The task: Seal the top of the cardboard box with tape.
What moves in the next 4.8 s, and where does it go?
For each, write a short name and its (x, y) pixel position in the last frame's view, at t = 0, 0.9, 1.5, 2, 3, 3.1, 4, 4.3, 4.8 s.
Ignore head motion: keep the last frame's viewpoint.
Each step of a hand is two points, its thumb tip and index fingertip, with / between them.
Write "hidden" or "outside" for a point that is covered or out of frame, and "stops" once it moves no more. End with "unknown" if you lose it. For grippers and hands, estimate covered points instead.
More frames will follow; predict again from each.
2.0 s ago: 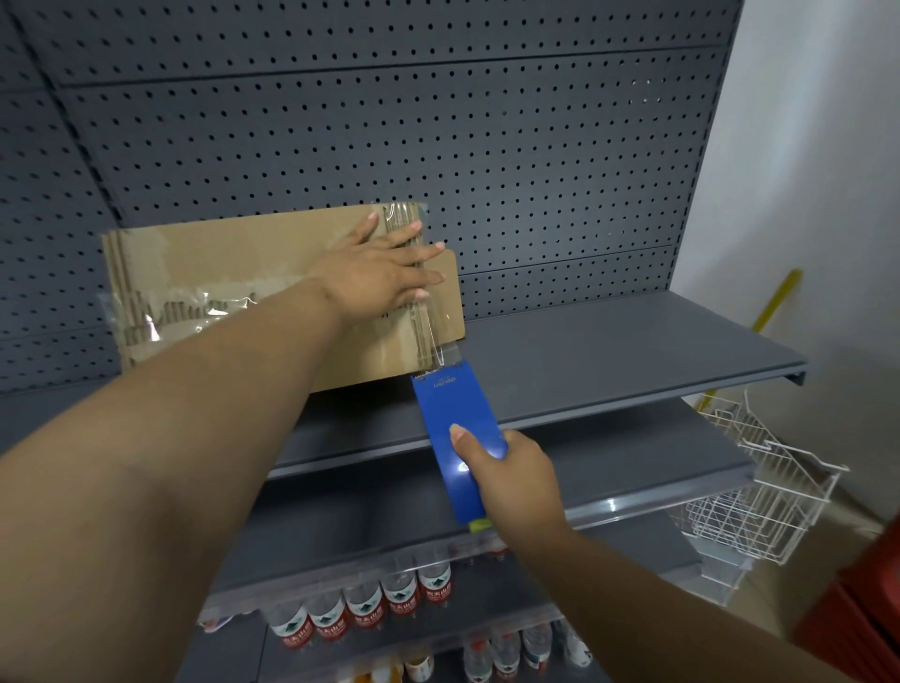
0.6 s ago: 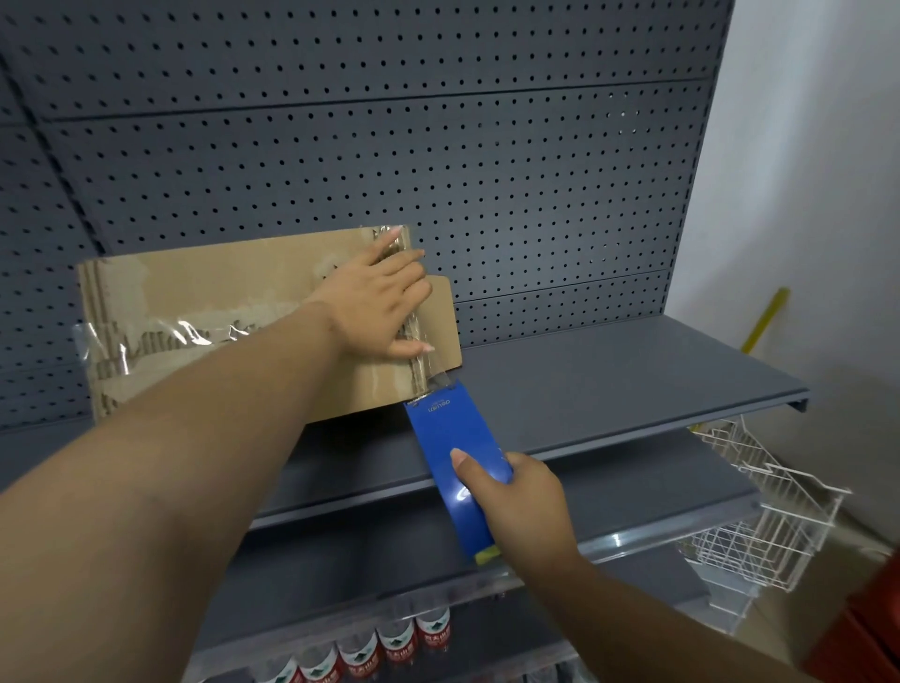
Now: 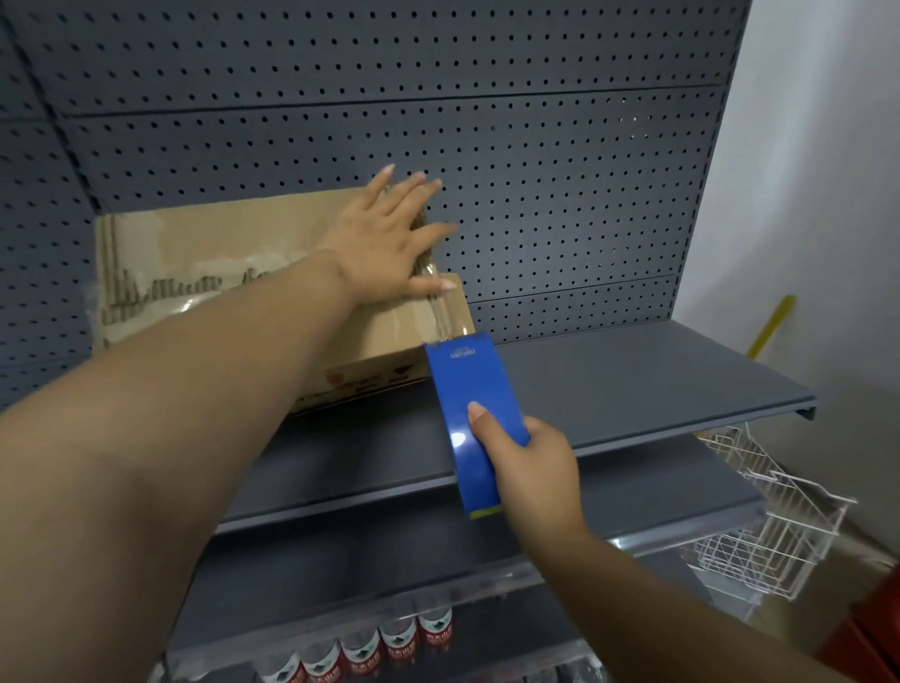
brown cardboard box: (274, 293) (266, 311) (266, 300) (279, 309) (280, 319) (280, 318) (275, 314) (274, 315) (283, 329)
blue tape dispenser: (477, 417) (458, 444) (476, 372) (482, 419) (495, 446) (495, 443) (457, 476) (536, 376) (510, 331)
left hand: (453, 282)/(449, 221) (411, 388)/(426, 332) (414, 321)/(435, 270) (425, 350)/(455, 331) (427, 362)/(450, 337) (429, 360)/(451, 335) (443, 351)/(423, 341) (444, 375)/(430, 347) (440, 398)/(430, 392)
right hand: (473, 404)/(479, 445) (455, 427)/(469, 472) (478, 341)/(489, 385) (488, 400)/(504, 446) (486, 406)/(512, 448) (481, 397)/(514, 435) (442, 426)/(494, 460) (528, 335)/(556, 382) (509, 286)/(536, 330)

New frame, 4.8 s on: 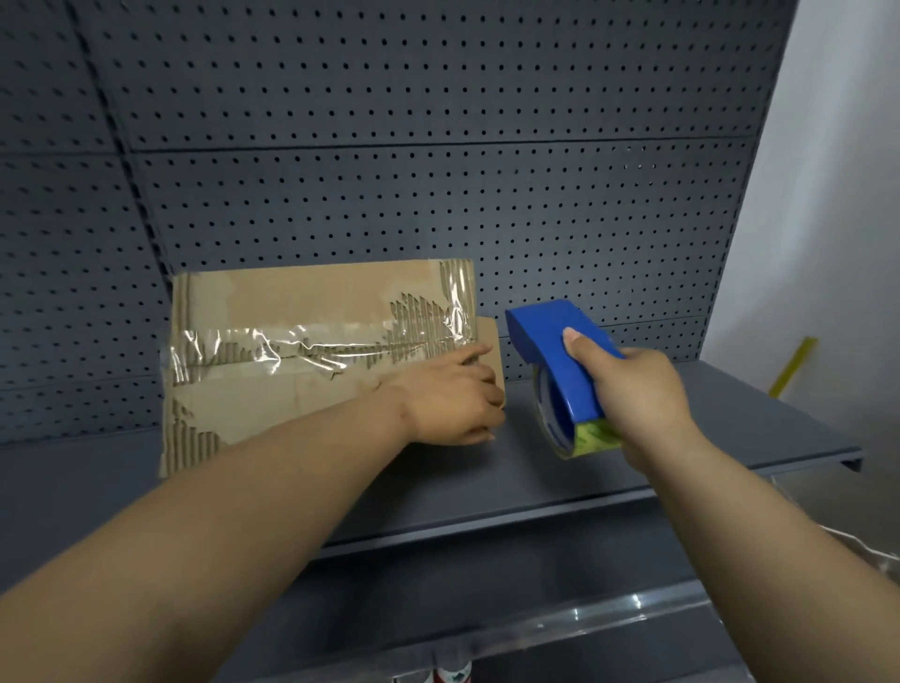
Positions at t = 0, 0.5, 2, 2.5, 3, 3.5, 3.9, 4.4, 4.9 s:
brown cardboard box: (326, 360) (339, 382) (385, 422) stops
blue tape dispenser: (564, 373) (571, 362) (100, 493) outside (2, 545) (53, 645) (80, 654) (88, 653) (93, 640)
left hand: (482, 436)/(472, 430) (498, 427)/(493, 421) (74, 312)/(91, 333) (20, 287)/(21, 322) (94, 313)/(72, 332) (102, 310)/(81, 325) (174, 383)/(154, 357) (185, 398)/(173, 367) (189, 389)/(178, 326)
right hand: (565, 329)/(590, 373) (579, 319)/(588, 360) (93, 511)/(137, 558) outside/(21, 567) outside/(13, 610) (21, 677)/outside outside outside (54, 670)/(101, 680)

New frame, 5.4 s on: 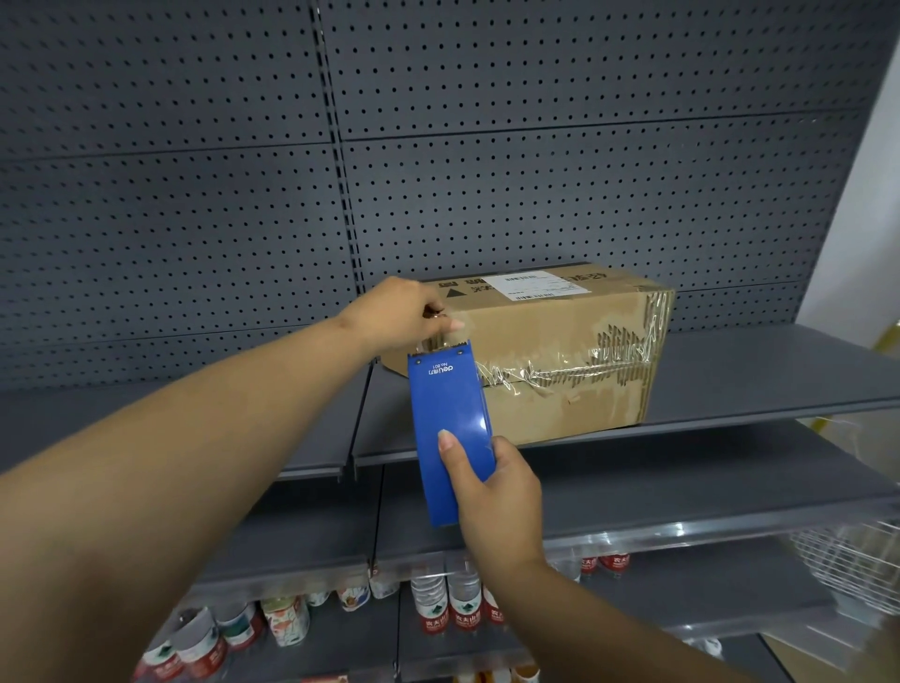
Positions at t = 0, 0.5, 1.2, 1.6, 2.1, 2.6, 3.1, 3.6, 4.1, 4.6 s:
brown cardboard box: (532, 355) (527, 351) (524, 331) (524, 337) (527, 341) (537, 323) stops
blue tape dispenser: (450, 430) (445, 392) (438, 351) (429, 353) (429, 356) (464, 333) (459, 359) (467, 397) (462, 380) (454, 385)
left hand: (459, 321)/(437, 312) (455, 307)/(438, 298) (448, 263)/(438, 274) (446, 267)/(436, 275) (442, 264)/(442, 270) (473, 236)/(436, 263) (475, 238)/(442, 271) (480, 242)/(447, 279) (469, 238)/(453, 208) (492, 292)/(464, 248)
right hand: (443, 430)/(452, 454) (437, 386)/(456, 423) (436, 333)/(454, 371) (428, 337)/(442, 374) (425, 339)/(433, 373) (463, 314)/(472, 353) (452, 348)/(465, 384) (459, 383)/(467, 415) (458, 359)/(482, 400) (451, 364)/(473, 405)

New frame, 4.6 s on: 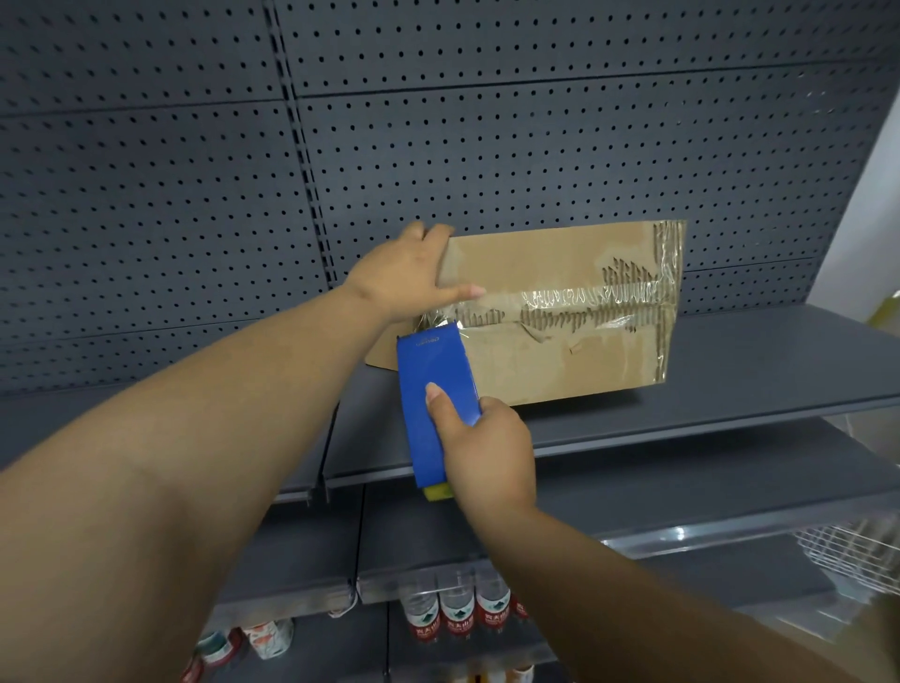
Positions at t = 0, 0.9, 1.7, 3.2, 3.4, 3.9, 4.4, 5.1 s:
brown cardboard box: (537, 314) (534, 290) (528, 290) (513, 293) stops
blue tape dispenser: (437, 406) (434, 370) (423, 366) (419, 387) (420, 397) (396, 418) (408, 424) (360, 391)
left hand: (481, 284)/(447, 229) (483, 251)/(435, 216) (459, 227)/(433, 218) (467, 267)/(448, 182) (467, 267)/(448, 179) (468, 266)/(449, 179) (467, 265)/(448, 177) (466, 260)/(443, 174)
right hand: (433, 380)/(460, 430) (423, 344)/(438, 388) (412, 345)/(431, 389) (407, 376)/(431, 416) (408, 388)/(431, 424) (389, 400)/(393, 442) (400, 410)/(407, 443) (343, 389)/(356, 417)

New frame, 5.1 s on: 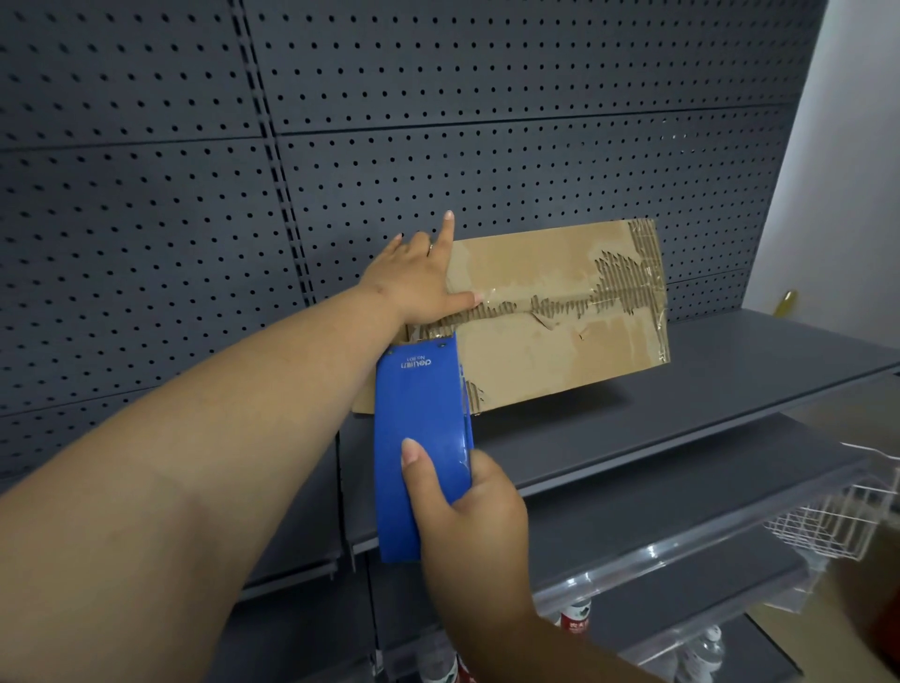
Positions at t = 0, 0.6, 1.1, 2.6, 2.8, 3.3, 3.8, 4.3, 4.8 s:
brown cardboard box: (527, 318) (529, 319) (530, 318) (544, 308) stops
blue tape dispenser: (422, 441) (452, 468) (452, 463) (467, 386) (465, 394) (472, 416) (481, 459) (475, 449) (477, 435)
left hand: (482, 291)/(448, 208) (483, 293)/(445, 210) (481, 299)/(427, 239) (503, 288)/(472, 228) (502, 289)/(473, 230) (503, 292)/(472, 233) (503, 291)/(473, 233) (502, 283)/(467, 228) (449, 237)/(420, 226)
right hand: (408, 441)/(416, 471) (443, 453)/(450, 487) (439, 447)/(455, 485) (459, 376)/(490, 418) (457, 391)/(477, 421) (463, 412)/(491, 452) (472, 463)/(500, 498) (463, 433)/(482, 473) (464, 419)/(488, 461)

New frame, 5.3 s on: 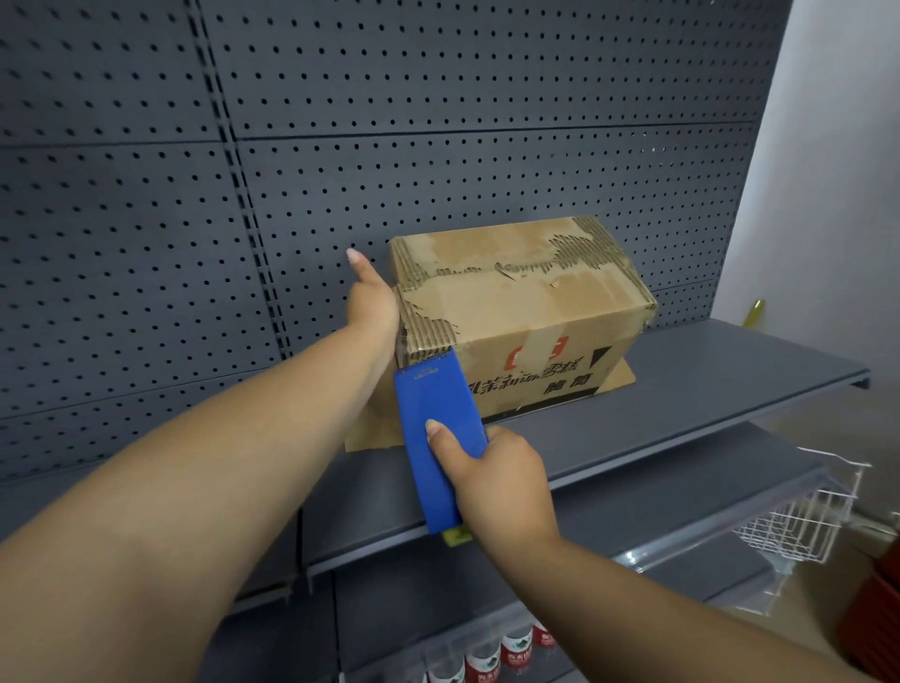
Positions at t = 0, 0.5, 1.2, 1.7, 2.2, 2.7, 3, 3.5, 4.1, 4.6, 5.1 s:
brown cardboard box: (512, 318) (515, 322) (520, 322) (521, 321) (520, 322) (518, 321) (519, 321) (520, 320) (523, 323) (493, 322) (488, 323)
blue tape dispenser: (440, 441) (446, 439) (449, 434) (445, 441) (452, 459) (450, 450) (467, 442) (465, 454) (448, 525) (568, 367) (536, 301)
left hand: (355, 249)/(402, 284) (436, 280)/(382, 263) (448, 285)/(401, 248) (473, 311)/(424, 259) (472, 314)/(439, 270) (474, 317)/(440, 276) (475, 319)/(441, 276) (479, 323)/(444, 277) (480, 324)/(445, 277) (436, 300)/(440, 278) (466, 380)/(438, 295)
right hand: (428, 415)/(454, 457) (434, 413)/(463, 458) (436, 414)/(470, 462) (403, 465)/(480, 407) (414, 474)/(477, 384) (409, 411)/(427, 408) (431, 394)/(436, 405) (443, 393)/(445, 407) (428, 444)/(436, 456) (571, 320)/(560, 323) (540, 254)/(527, 249)

